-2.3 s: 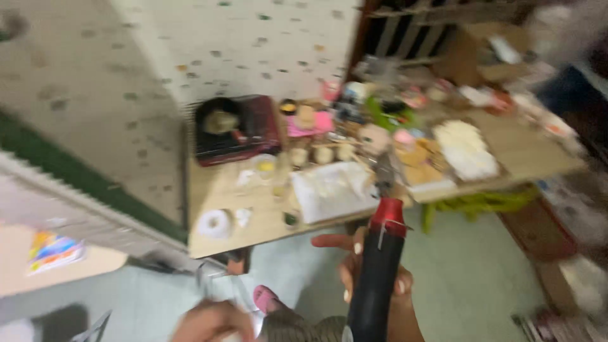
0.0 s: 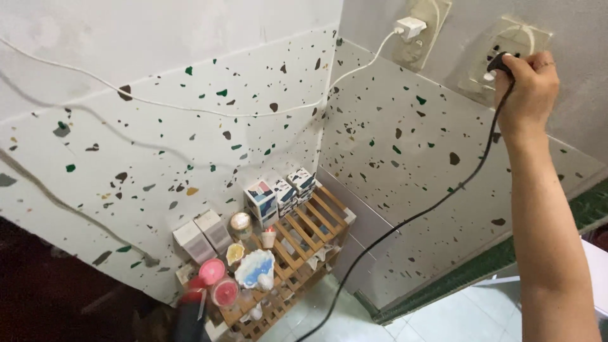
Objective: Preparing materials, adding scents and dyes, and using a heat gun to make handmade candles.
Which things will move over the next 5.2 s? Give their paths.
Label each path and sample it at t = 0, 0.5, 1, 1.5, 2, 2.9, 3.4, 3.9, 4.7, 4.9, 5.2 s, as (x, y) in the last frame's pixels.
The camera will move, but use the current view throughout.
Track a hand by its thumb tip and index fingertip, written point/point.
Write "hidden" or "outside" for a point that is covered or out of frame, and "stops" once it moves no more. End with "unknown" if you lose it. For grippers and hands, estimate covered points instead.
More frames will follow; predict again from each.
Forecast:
black heat gun with red nozzle: hidden hidden hidden outside outside hidden hidden (217, 218) (277, 293) (292, 308) (296, 319)
right hand: (505, 73)/(505, 66) (516, 83)/(521, 77) unknown

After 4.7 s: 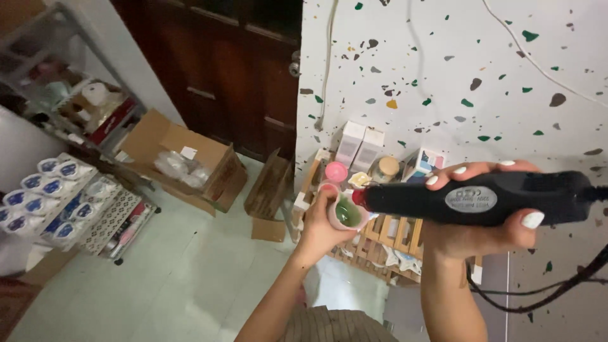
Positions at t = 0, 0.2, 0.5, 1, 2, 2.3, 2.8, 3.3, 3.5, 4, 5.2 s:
black heat gun with red nozzle: (475, 199) (472, 221) (464, 230) (466, 234) (486, 204) (479, 202) (483, 202) (482, 201) (483, 201) (487, 204) (482, 246)
small pink cup of green wax: (348, 213) (352, 214) (350, 218) (353, 218) (362, 191) (359, 189) (360, 186) (359, 183) (359, 182) (359, 184) (355, 189)
left hand: (357, 229)/(339, 198) (361, 234)/(347, 198) (363, 238)/(348, 210) (364, 239)/(351, 208) (371, 209)/(361, 177) (369, 207)/(357, 175) (369, 204)/(358, 172) (370, 201)/(359, 172) (368, 200)/(358, 170) (369, 204)/(356, 172) (335, 174)/(354, 173)
right hand: (532, 217)/(495, 178) (519, 241)/(493, 205) (514, 250)/(482, 216) (519, 262)/(487, 218) (543, 228)/(514, 185) (530, 228)/(506, 185) (533, 235)/(517, 181) (536, 230)/(511, 182) (537, 232)/(517, 178) (552, 236)/(518, 182) (523, 289)/(519, 225)

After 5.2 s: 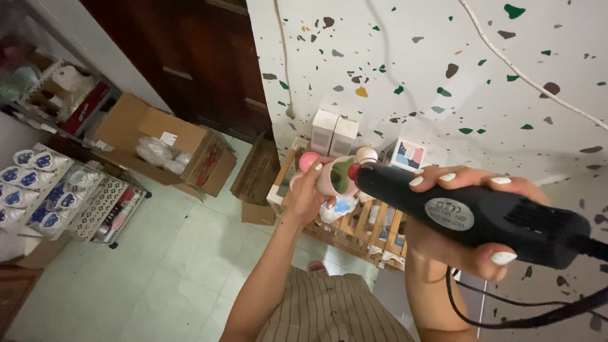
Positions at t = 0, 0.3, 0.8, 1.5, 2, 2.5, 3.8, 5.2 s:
black heat gun with red nozzle: (465, 213) (456, 212) (451, 196) (447, 187) (447, 182) (445, 179) (437, 185) (426, 209)
left hand: (317, 164)/(336, 162) (314, 168)/(334, 166) (319, 168)/(335, 164) (321, 166)/(338, 163) (320, 163)/(338, 159) (319, 162)/(337, 158) (317, 172)/(334, 170) (317, 163)/(330, 149)
right hand: (506, 247)/(497, 190) (494, 256)/(489, 190) (477, 224)/(481, 174) (475, 218)/(479, 170) (471, 206)/(476, 161) (467, 204)/(473, 159) (464, 212)/(460, 169) (449, 246)/(450, 191)

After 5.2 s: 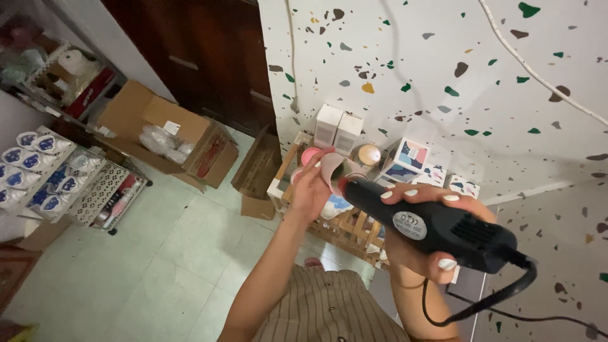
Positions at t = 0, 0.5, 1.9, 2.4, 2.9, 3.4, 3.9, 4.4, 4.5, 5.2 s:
black heat gun with red nozzle: (426, 222) (420, 210) (428, 212) (423, 217) (426, 211) (426, 203) (427, 196) (415, 206) (408, 212) (399, 215)
small pink cup of green wax: (338, 172) (337, 167) (341, 175) (337, 184) (341, 178) (342, 172) (343, 165) (338, 175) (335, 181) (332, 185)
left hand: (319, 163)/(331, 149) (314, 157)/(327, 142) (317, 167)/(332, 160) (313, 176)/(330, 174) (321, 173)/(339, 172) (324, 167)/(346, 167) (324, 159)/(347, 160) (319, 168)/(334, 158) (316, 175)/(331, 163) (312, 178)/(326, 164)
right hand: (447, 262)/(449, 204) (442, 239)/(446, 193) (444, 238)/(456, 195) (439, 244)/(452, 202) (449, 244)/(457, 193) (447, 237)/(457, 185) (446, 230)/(459, 178) (430, 233)/(442, 190) (421, 238)/(432, 193) (410, 240)/(419, 197)

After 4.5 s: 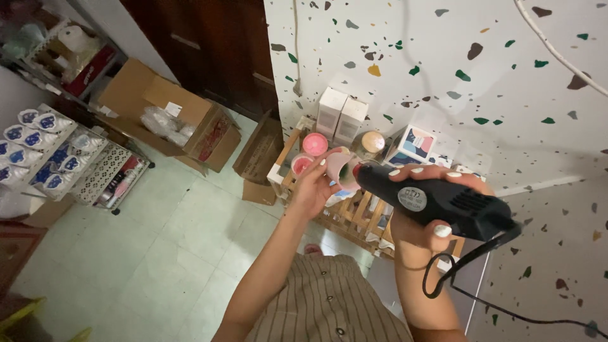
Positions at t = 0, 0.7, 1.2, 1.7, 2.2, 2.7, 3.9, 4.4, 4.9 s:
black heat gun with red nozzle: (427, 199) (416, 202) (421, 197) (427, 193) (423, 200) (393, 255) (417, 237) (384, 171) hidden
small pink cup of green wax: (343, 169) (340, 173) (342, 164) (345, 158) (339, 168) (323, 220) (295, 170) (239, 156) (148, 248)
left hand: (324, 162)/(339, 151) (321, 165)/(334, 152) (321, 156)/(336, 144) (323, 149)/(339, 137) (318, 159)/(333, 147) (304, 214)/(316, 201) (277, 169)/(292, 155) (208, 160)/(217, 135) (126, 276)/(121, 254)
right hand: (440, 225)/(450, 181) (429, 227)/(436, 184) (432, 221)/(442, 178) (440, 217)/(447, 173) (447, 231)/(450, 174) (410, 278)/(423, 229) (458, 227)/(444, 216) unknown

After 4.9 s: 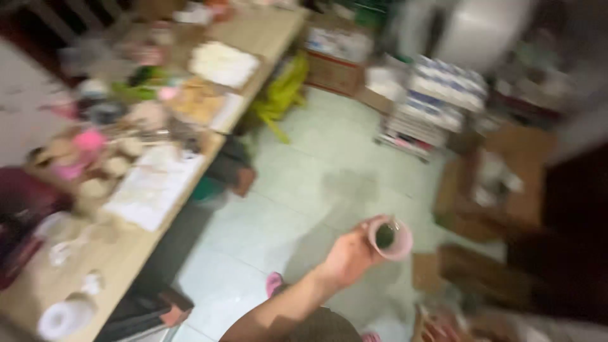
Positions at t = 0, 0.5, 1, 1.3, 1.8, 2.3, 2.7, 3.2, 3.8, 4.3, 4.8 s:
small pink cup of green wax: (389, 238) (258, 155) (192, 92) (169, 85) (170, 77) (168, 64) (163, 73) (177, 83) (181, 84) (181, 84) (177, 81)
left hand: (364, 223)/(381, 216) (241, 164)/(247, 151) (152, 135)/(151, 125) (110, 140)/(106, 134) (88, 141)/(85, 137) (87, 140)/(84, 136) (85, 142)/(82, 138) (81, 143)/(80, 139) (84, 143)/(82, 138) stops
right hand: (405, 316)/(424, 304) (245, 168)/(265, 141) (192, 101)/(187, 85) (174, 93)/(165, 76) (175, 85)/(167, 69) (174, 71)/(164, 55) (171, 79)/(159, 66) (185, 88)/(173, 76) (186, 89)/(175, 78) (187, 91)/(175, 79) (184, 87)/(172, 74)

